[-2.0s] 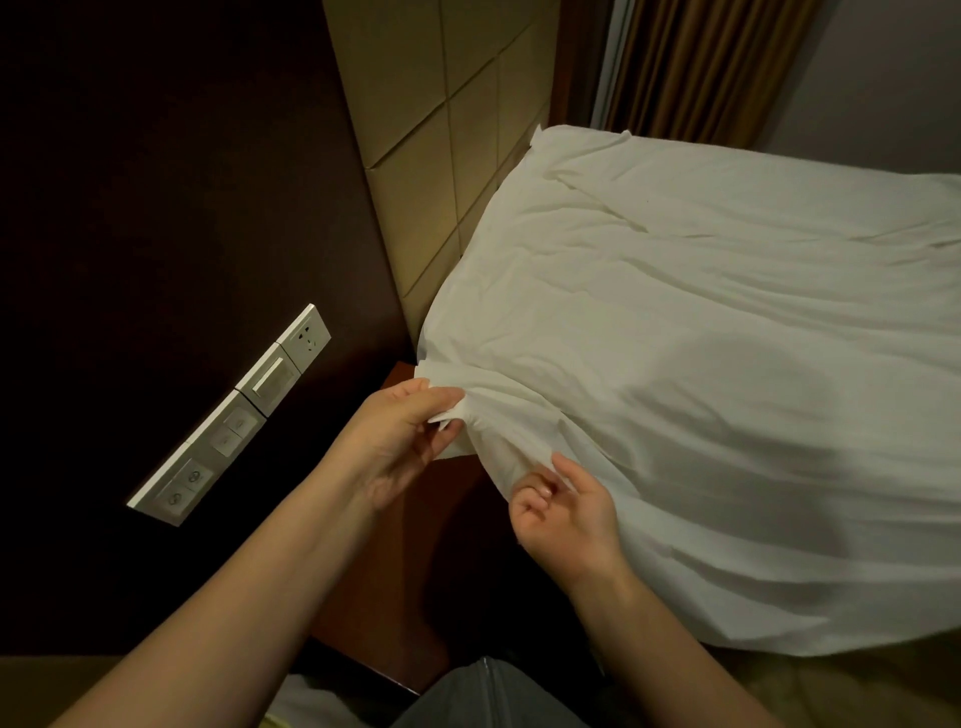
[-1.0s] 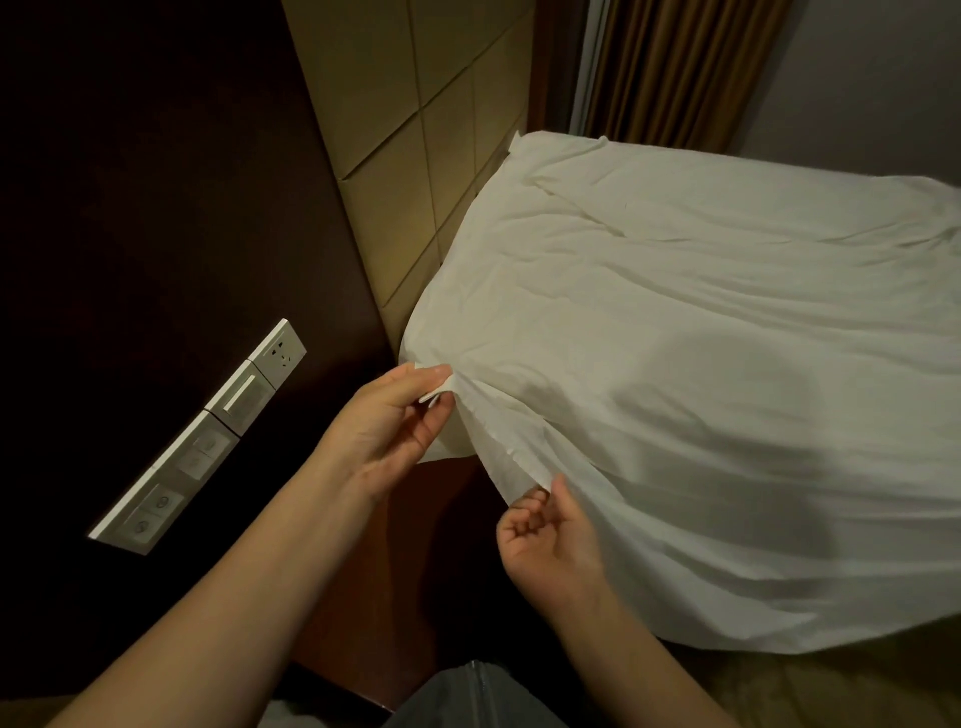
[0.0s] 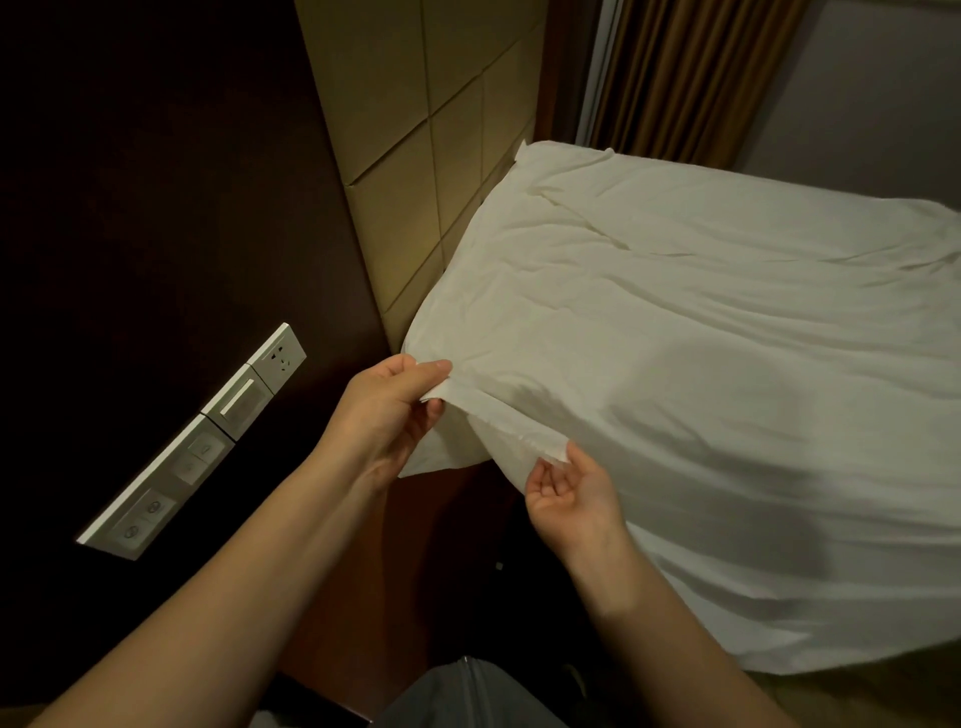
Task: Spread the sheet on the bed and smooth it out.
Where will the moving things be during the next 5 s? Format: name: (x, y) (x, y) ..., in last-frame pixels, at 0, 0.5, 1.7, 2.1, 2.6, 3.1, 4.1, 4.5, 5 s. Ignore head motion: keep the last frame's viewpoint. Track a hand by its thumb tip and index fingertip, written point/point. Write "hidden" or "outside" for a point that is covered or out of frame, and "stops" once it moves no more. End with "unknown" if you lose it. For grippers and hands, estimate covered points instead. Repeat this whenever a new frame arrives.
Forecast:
white bed sheet: (691, 345) (705, 338) (717, 353) (772, 355) (863, 367) (845, 350) (778, 332) (770, 332) (783, 338)
left hand: (449, 364)/(425, 380) (431, 358)/(413, 378) (441, 389)/(425, 345) (592, 484)/(619, 479) (746, 509)/(739, 494) (817, 425)/(786, 435) (725, 371)/(718, 380) (687, 364)/(696, 367) (690, 363)/(698, 371)
right hand: (553, 438)/(545, 441) (588, 444)/(591, 455) (636, 423)/(630, 428) (664, 420)/(664, 431) (739, 471)/(737, 480) (807, 466)/(797, 473) (807, 472)/(811, 483) (821, 476)/(825, 482) (824, 473)/(832, 477)

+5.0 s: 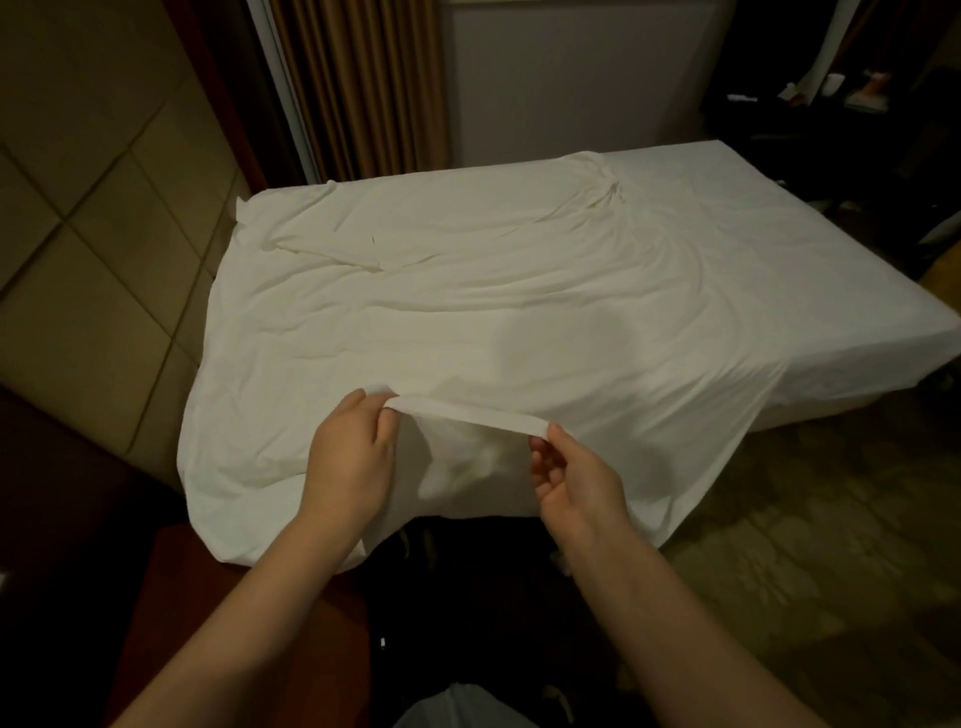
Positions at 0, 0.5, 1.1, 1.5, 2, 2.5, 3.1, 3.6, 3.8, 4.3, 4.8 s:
white bed sheet: (451, 336) (450, 332) (437, 334) (442, 337) (465, 344) (482, 342) (484, 331) (493, 326) (491, 325) (488, 332) (478, 339)
left hand: (380, 398)/(401, 396) (440, 367)/(441, 384) (368, 372)/(389, 383) (399, 453)/(390, 424) (508, 464)/(498, 454) (527, 466)/(525, 478) (534, 416)/(516, 433) (487, 344)/(471, 368) (464, 332)/(454, 360) (442, 337)/(432, 374) (451, 367)/(437, 404)
right hand: (536, 429)/(539, 432) (527, 423)/(524, 434) (511, 416)/(518, 422) (522, 428)/(532, 430) (490, 453)/(486, 454) (518, 454)/(513, 458) (555, 436)/(544, 438) (587, 407)/(587, 417) (580, 409)/(577, 419) (551, 421)/(554, 428) (575, 421)/(584, 438)

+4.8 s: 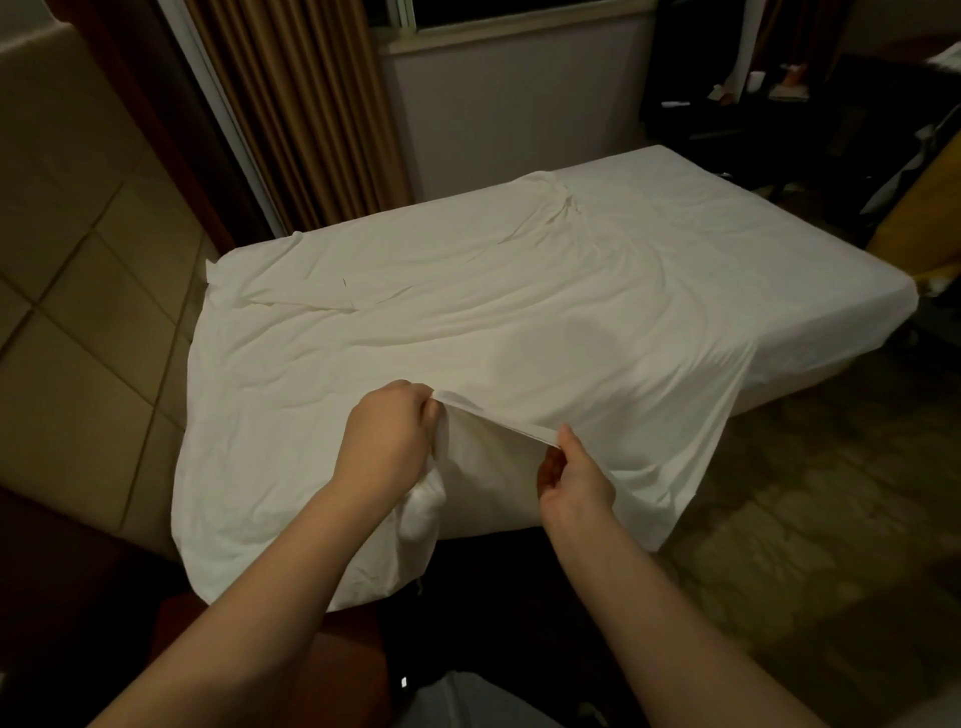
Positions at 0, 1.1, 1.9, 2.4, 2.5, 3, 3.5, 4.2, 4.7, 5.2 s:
white bed sheet: (446, 360) (451, 355) (481, 347) (474, 348) (472, 347) (457, 346) (445, 351) (474, 343) (476, 332) (466, 336)
left hand: (423, 391)/(414, 427) (406, 390)/(399, 422) (427, 379)/(414, 405) (415, 362)/(415, 389) (407, 361)/(401, 387) (363, 393)/(363, 409) (565, 458)/(559, 440) (579, 420)/(558, 423) (483, 348)/(498, 384) (455, 359)/(458, 391)
right hand: (551, 424)/(561, 439) (554, 426)/(561, 428) (564, 417)/(576, 424) (568, 426)/(573, 427) (574, 426)/(581, 425) (595, 400)/(607, 403) (562, 442)/(570, 457) (588, 429)/(584, 426) (601, 413)/(600, 411) (641, 383)/(635, 393)

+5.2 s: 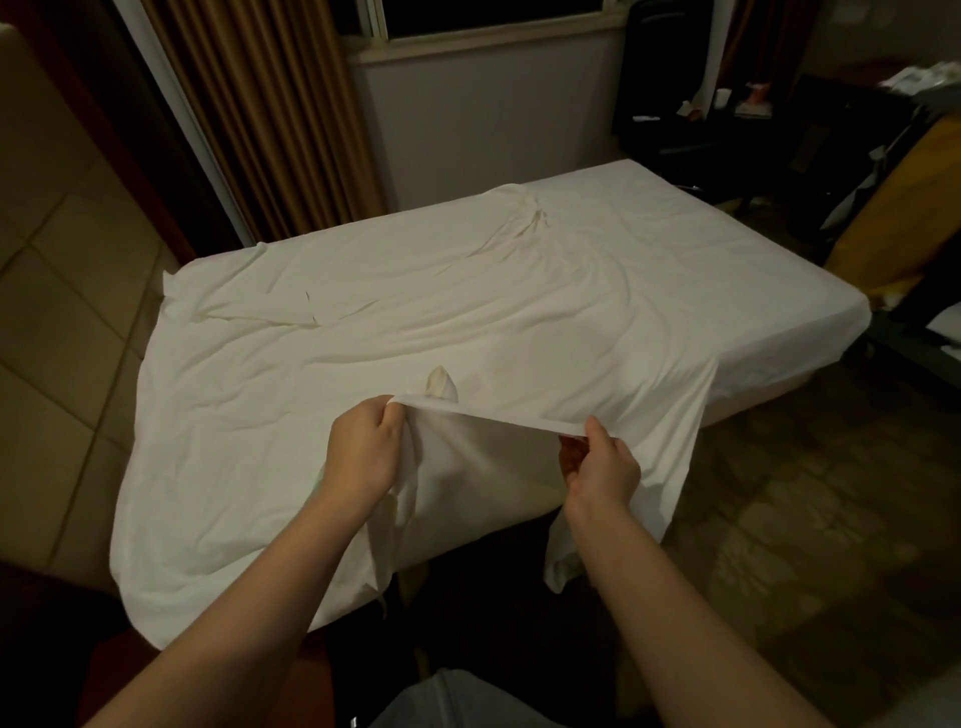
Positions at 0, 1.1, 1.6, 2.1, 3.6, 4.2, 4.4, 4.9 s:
white bed sheet: (399, 372) (398, 381) (414, 386) (425, 387) (425, 362) (421, 370) (417, 378) (397, 382)
left hand: (386, 397)/(390, 431) (518, 465)/(530, 436) (539, 476)/(525, 484) (495, 453)/(491, 480) (438, 383)/(432, 414) (377, 391)/(386, 426) (357, 397)/(365, 430) (326, 411)/(341, 442)
right hand: (583, 418)/(577, 429) (532, 440)/(560, 418) (538, 491)/(530, 490) (530, 479)/(512, 484) (627, 415)/(619, 422) (626, 388)/(628, 400) (627, 378)/(632, 392) (620, 384)/(619, 388)

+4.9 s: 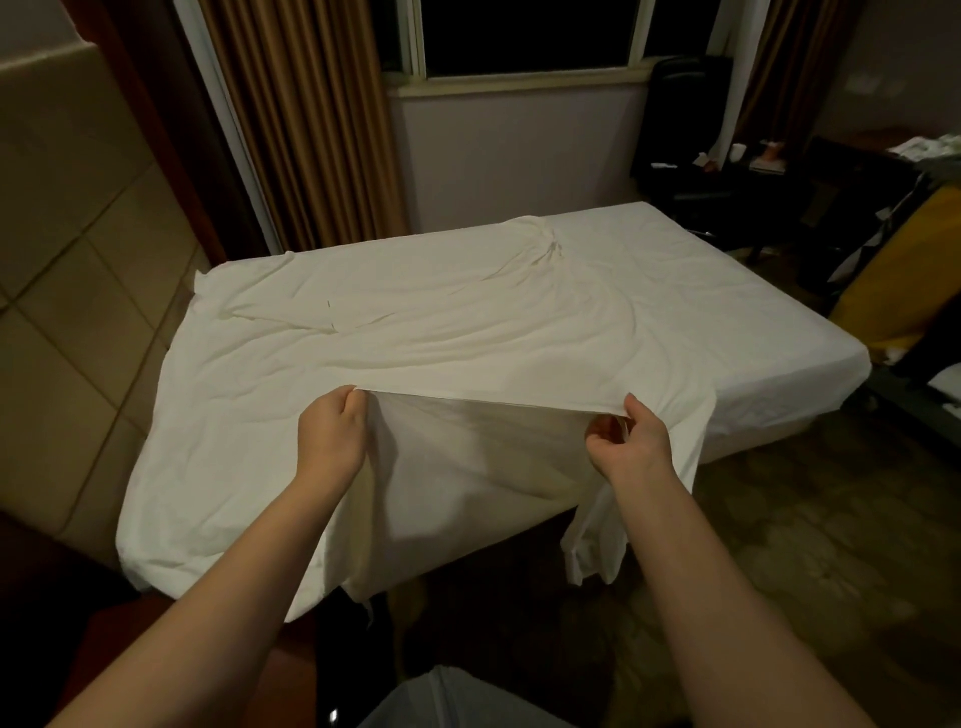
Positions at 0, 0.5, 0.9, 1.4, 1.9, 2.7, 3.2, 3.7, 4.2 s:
white bed sheet: (413, 375) (407, 378) (397, 379) (395, 377) (402, 378) (405, 379) (402, 378) (408, 382) (434, 382)
left hand: (348, 395)/(358, 424) (343, 399)/(352, 427) (353, 399)/(361, 425) (354, 397)/(362, 423) (347, 404)/(355, 431) (328, 407)/(334, 438) (348, 409)/(361, 435) (537, 494)/(530, 481) (570, 463)/(560, 482)
right hand: (613, 394)/(613, 399) (609, 409)/(608, 427) (613, 418)/(616, 430) (615, 410)/(616, 427) (611, 401)/(611, 420) (584, 405)/(586, 421) (588, 411)/(599, 422) (518, 463)/(527, 471) (589, 468)/(567, 471)

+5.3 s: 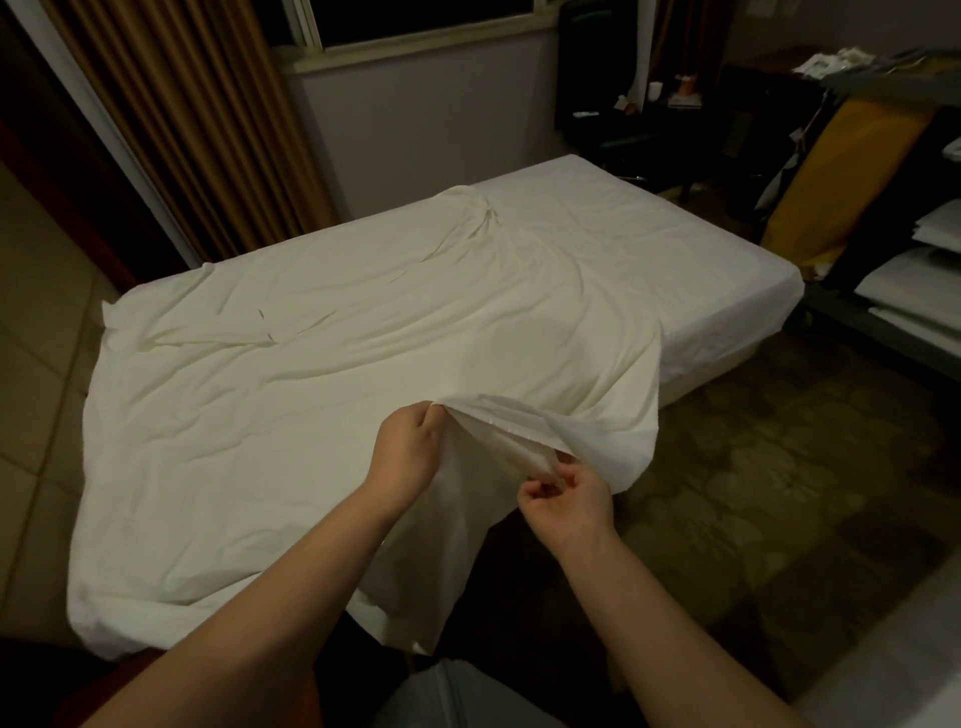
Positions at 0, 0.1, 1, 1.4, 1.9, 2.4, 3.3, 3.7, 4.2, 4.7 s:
white bed sheet: (368, 390) (365, 390) (348, 404) (354, 401) (358, 401) (361, 401) (385, 368) (378, 357) (354, 376) (330, 393)
left hand: (429, 402)/(432, 436) (421, 400)/(426, 432) (334, 447)/(348, 471) (355, 452)/(367, 476) (352, 451)/(363, 478) (327, 434)/(336, 460) (372, 359)/(378, 357) (355, 320)/(363, 310) (277, 349)/(270, 339) (284, 415)/(277, 410)
right hand: (543, 474)/(551, 458) (552, 477)/(557, 450) (707, 495)/(710, 480) (722, 529)/(723, 515) (716, 576)/(704, 553) (658, 576)/(688, 595) (496, 517)/(523, 489) (492, 533)/(493, 536) (632, 520)/(626, 517) (703, 458)/(685, 446)

